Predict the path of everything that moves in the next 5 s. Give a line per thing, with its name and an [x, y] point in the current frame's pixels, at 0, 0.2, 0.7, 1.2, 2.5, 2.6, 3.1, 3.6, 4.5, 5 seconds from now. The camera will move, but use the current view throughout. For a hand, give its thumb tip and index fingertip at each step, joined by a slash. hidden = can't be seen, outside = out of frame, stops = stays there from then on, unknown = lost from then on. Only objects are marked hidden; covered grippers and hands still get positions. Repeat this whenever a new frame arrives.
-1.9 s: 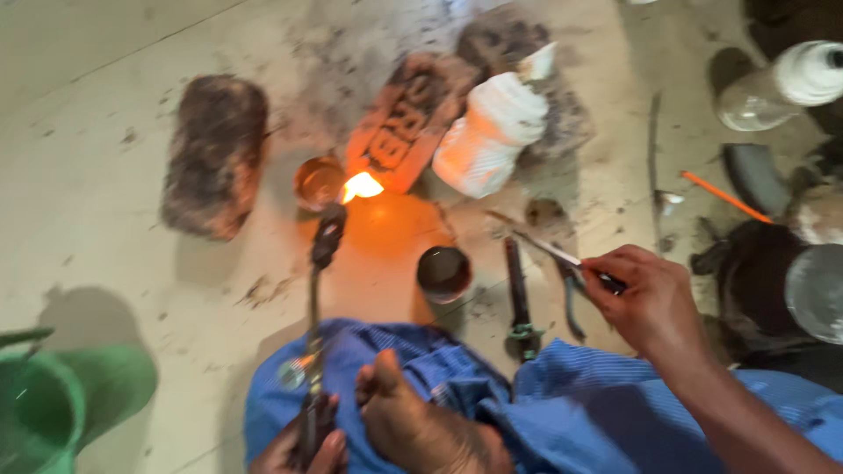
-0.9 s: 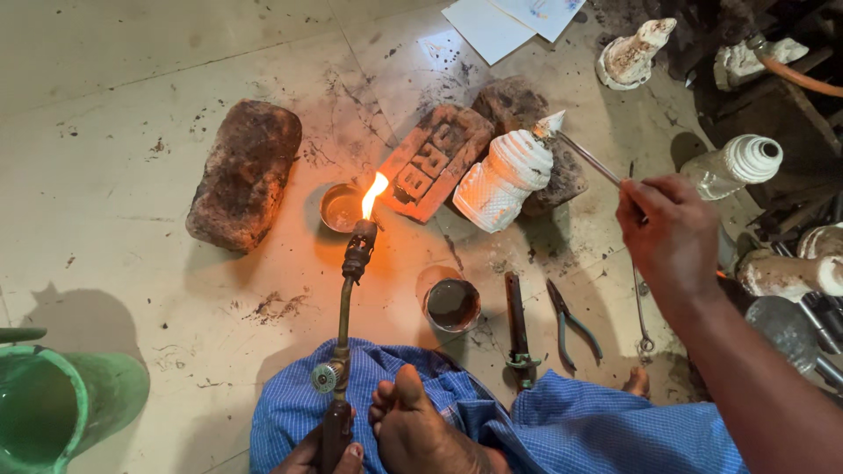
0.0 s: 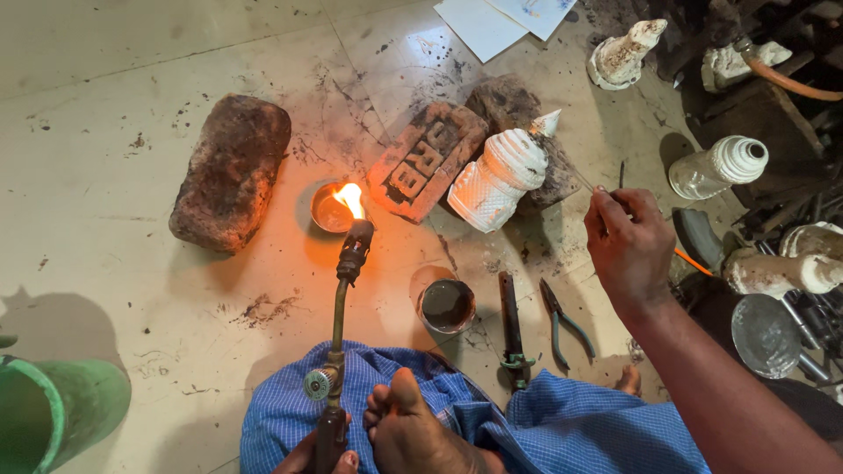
gas torch with brown handle: [333, 369] [334, 368] [328, 365] [293, 376] [286, 381] [292, 380] [321, 368] stops
long metal tweezers: [584, 179] [582, 177] [631, 189] [587, 298] [592, 273] [585, 273] [466, 325] [595, 187] [577, 170] [607, 189]
left hand: [348, 448]/[338, 422] [346, 449]/[336, 422] [339, 447]/[331, 419] [326, 437]/[319, 410] [321, 440]/[320, 410] [323, 441]/[321, 410] [342, 450]/[338, 415] [341, 443]/[333, 413] stops
right hand: [592, 200]/[596, 195] [591, 199]/[595, 193] [641, 228]/[645, 219] [603, 315]/[606, 304] [606, 289]/[609, 279] [604, 294]/[607, 284] [484, 340]/[481, 333] [617, 217]/[621, 209] [592, 192]/[593, 182] [620, 227]/[627, 217]

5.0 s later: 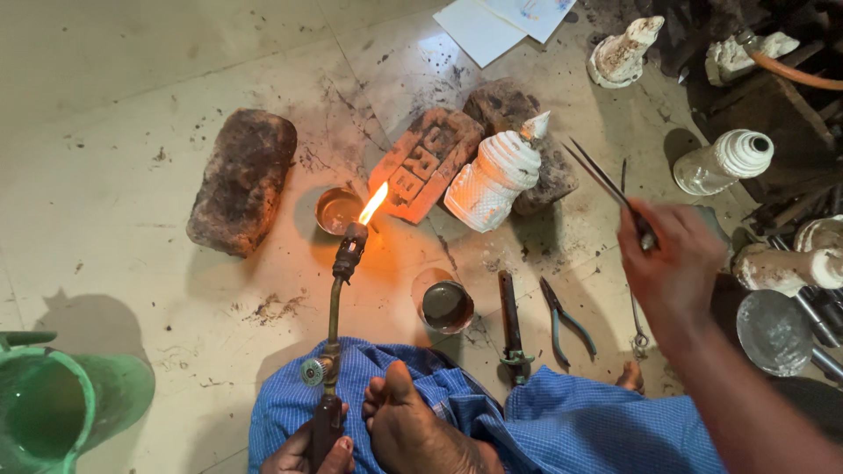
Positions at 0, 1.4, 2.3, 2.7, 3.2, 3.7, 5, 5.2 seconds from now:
gas torch with brown handle: [331, 361] [501, 243] [508, 248] [502, 256] [498, 262] [492, 261] [482, 258] [484, 263]
long metal tweezers: [609, 186] [598, 307] stops
long thin metal rod: [630, 279] [630, 279] [630, 279] [630, 279] [630, 279] [605, 249] [675, 188] [655, 199]
left hand: [345, 440]/[339, 413] [477, 346]/[464, 306] [488, 357]/[464, 315] [490, 358]/[463, 310] [499, 356]/[473, 314] [496, 360]/[474, 340] [500, 358]/[475, 341] [501, 358]/[471, 333]
right hand: [622, 224]/[629, 214] [515, 260]/[518, 227] [519, 274]/[530, 233] [514, 279]/[525, 226] [565, 262]/[563, 238] [596, 292]/[598, 273] [686, 258]/[689, 250] [676, 266]/[680, 253]

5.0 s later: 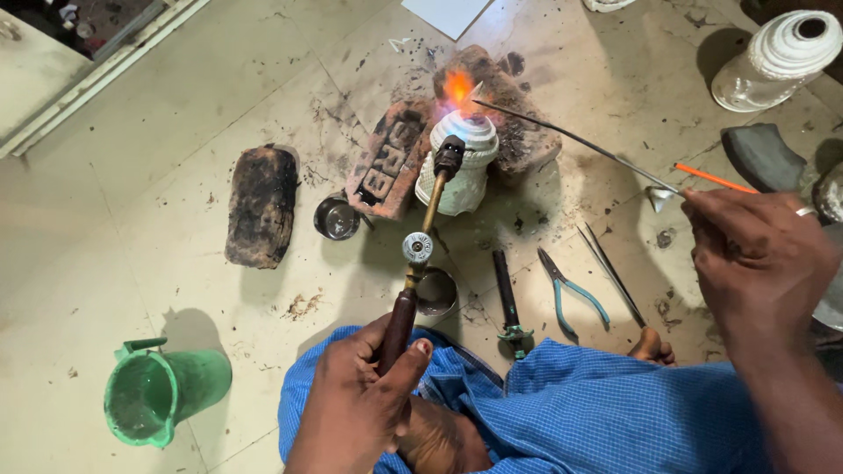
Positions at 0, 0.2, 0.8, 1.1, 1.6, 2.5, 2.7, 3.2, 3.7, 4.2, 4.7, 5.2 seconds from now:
gas torch with brown handle: [418, 252] [421, 255] [424, 256] [424, 255] [425, 254] [414, 255] [413, 255] [420, 259] [418, 258] [416, 259] [419, 255] [399, 255]
long thin metal rod: [590, 145] [584, 159] [578, 156] [579, 156] [580, 158] [594, 141] [596, 144] [584, 147] [582, 143] [583, 146] [609, 118] [304, 48]
left hand: [427, 346]/[425, 328] [428, 346]/[422, 321] [430, 351]/[420, 333] [427, 354]/[420, 331] [427, 351]/[420, 330] [415, 351]/[416, 328] [413, 352]/[417, 322] [416, 353]/[420, 327] [413, 353]/[420, 330] [412, 352]/[417, 334] [413, 352]/[415, 335] [387, 360]/[383, 336]
right hand: [691, 210]/[688, 199] [685, 219]/[684, 204] [688, 214]/[685, 204] [692, 219]/[686, 205] [693, 220]/[688, 212] [726, 230]/[726, 204] [729, 214]/[727, 197] [719, 201]/[714, 193] [718, 203]/[711, 194] [716, 202]/[713, 197] [706, 228]/[701, 197] [370, 296]/[380, 237]

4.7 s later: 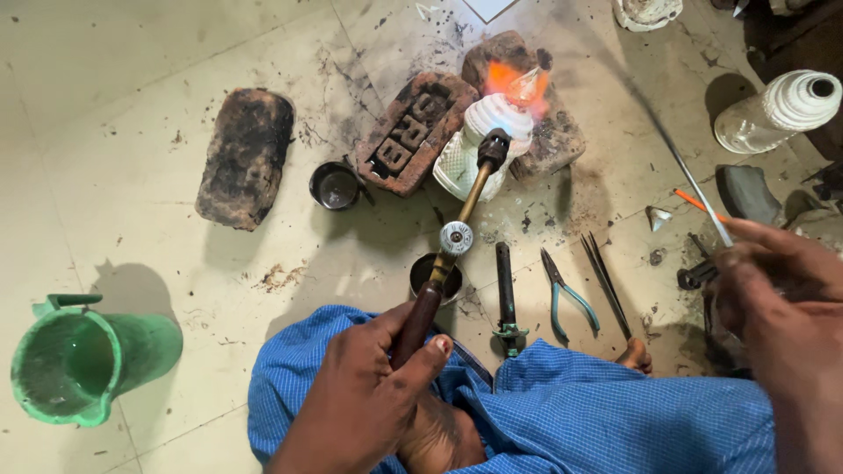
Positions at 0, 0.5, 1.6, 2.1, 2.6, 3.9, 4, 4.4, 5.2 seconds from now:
gas torch with brown handle: [453, 244] [447, 241] [443, 204] [443, 207] [449, 209] [444, 215] [447, 214] stops
long thin metal rod: [666, 138] [465, 9] [660, 179] [648, 162] [636, 160] [626, 159] stops
left hand: [441, 346]/[433, 328] [413, 352]/[398, 325] [427, 308]/[411, 343] [430, 305]/[398, 348] [437, 310]/[401, 351] [428, 320]/[396, 366] [428, 321]/[390, 369] [436, 315]/[395, 361] [433, 319]/[400, 364]
right hand: [724, 258]/[726, 228] [431, 282]/[453, 218] [734, 248]/[730, 219] [752, 234]/[751, 223] [735, 237]/[735, 222] [720, 231]/[722, 225] stops

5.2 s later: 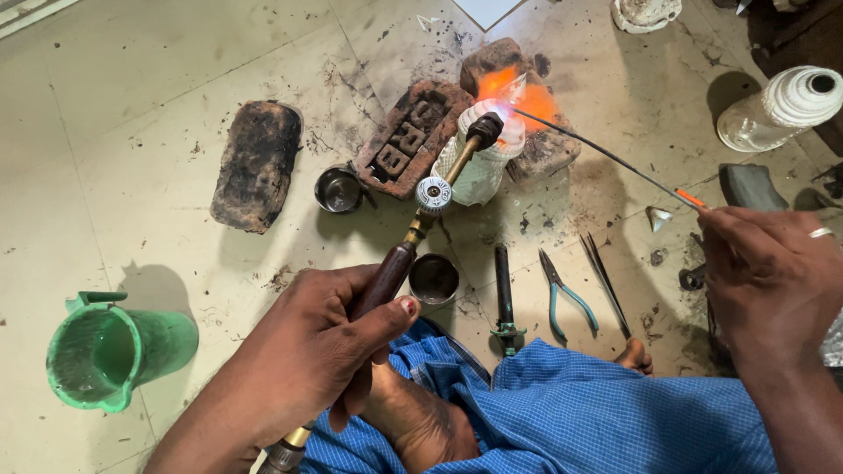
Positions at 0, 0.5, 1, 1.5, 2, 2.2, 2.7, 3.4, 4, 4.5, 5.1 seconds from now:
gas torch with brown handle: [431, 201] [429, 200] [428, 200] [427, 198] [421, 198] [423, 197] [415, 201] [406, 200] [404, 201] [408, 199] [413, 200]
long thin metal rod: [616, 158] [615, 157] [615, 157] [615, 156] [615, 147] [617, 148] [618, 145] [635, 138] [628, 134] [643, 132] [634, 130]
left hand: [413, 305]/[381, 347] [414, 300]/[379, 346] [410, 301]/[374, 347] [414, 292]/[378, 337] [409, 291]/[375, 336] [411, 291]/[375, 338] [404, 293]/[370, 335] [391, 296]/[361, 333] [393, 296]/[371, 317] [390, 300]/[377, 320] [396, 295]/[382, 317]
right hand: [705, 223]/[710, 220] [706, 224]/[710, 218] [709, 224]/[709, 217] [711, 221]/[711, 214] [721, 218]/[716, 211] [719, 214]/[716, 209] [728, 212]/[723, 205] [755, 204]/[754, 199] [748, 204]/[756, 195] [770, 201]/[771, 193] [765, 204]/[761, 192]

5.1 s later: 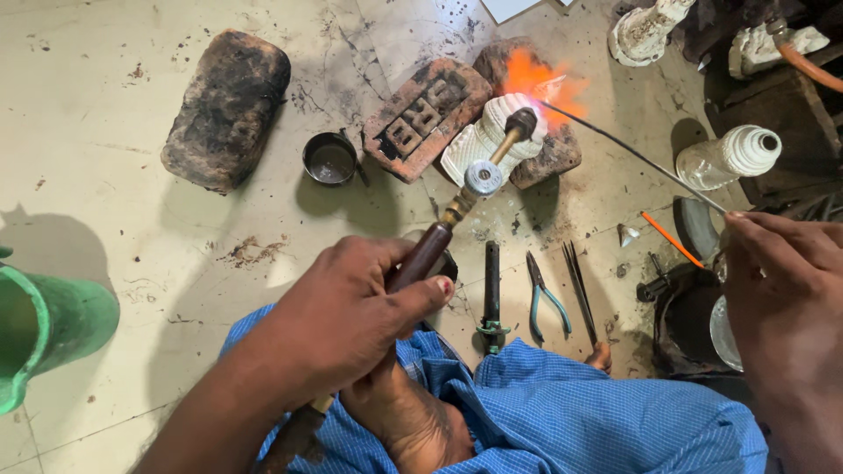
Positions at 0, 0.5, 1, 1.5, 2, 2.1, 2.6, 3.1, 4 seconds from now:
gas torch with brown handle: [478, 183] [479, 184] [488, 195] [479, 200] [486, 196] [489, 196] [488, 193] [488, 194] [473, 192]
long thin metal rod: [640, 155] [636, 161] [637, 162] [628, 164] [628, 169] [629, 168] [626, 166] [628, 165] [636, 162]
left hand: [447, 284]/[415, 307] [454, 285]/[410, 310] [457, 298]/[418, 330] [451, 307]/[410, 348] [457, 312]/[418, 349] [461, 312]/[426, 345] [460, 312]/[443, 330] [458, 310]/[427, 344] [447, 299]/[419, 335]
right hand: [737, 238]/[736, 228] [733, 241]/[729, 233] [731, 240]/[726, 234] [712, 244]/[713, 236] [706, 251]/[708, 245] [705, 253]/[705, 242] [703, 247]/[703, 243] [707, 244]/[708, 237] [728, 231]/[724, 227]

